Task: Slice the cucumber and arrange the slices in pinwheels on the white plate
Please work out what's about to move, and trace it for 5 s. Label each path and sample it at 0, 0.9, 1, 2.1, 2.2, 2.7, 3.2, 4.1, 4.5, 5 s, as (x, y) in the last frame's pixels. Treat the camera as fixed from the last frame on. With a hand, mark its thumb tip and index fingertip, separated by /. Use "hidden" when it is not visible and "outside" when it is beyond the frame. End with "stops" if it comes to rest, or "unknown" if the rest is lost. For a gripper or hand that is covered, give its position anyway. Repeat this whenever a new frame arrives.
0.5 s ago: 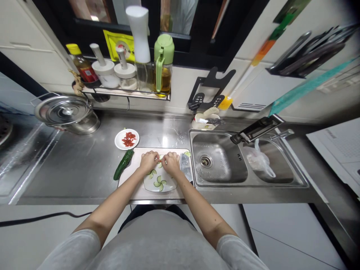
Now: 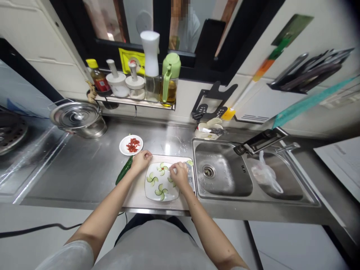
small red chili piece: hidden hidden hidden (141, 146) (149, 151) (171, 170) (174, 178) stops
left hand: (150, 156)/(150, 155) (129, 141)/(129, 143) (131, 142)/(130, 143) (145, 146)/(143, 146) (152, 152)/(151, 150) (170, 171)/(171, 166) (166, 172)/(168, 168) (170, 177)/(171, 175) stops
right hand: (171, 167)/(171, 169) (170, 175)/(169, 177) (171, 175)/(170, 178) (173, 174)/(172, 177) (174, 172)/(172, 174) (173, 171)/(172, 171) (177, 176)/(175, 178) stops

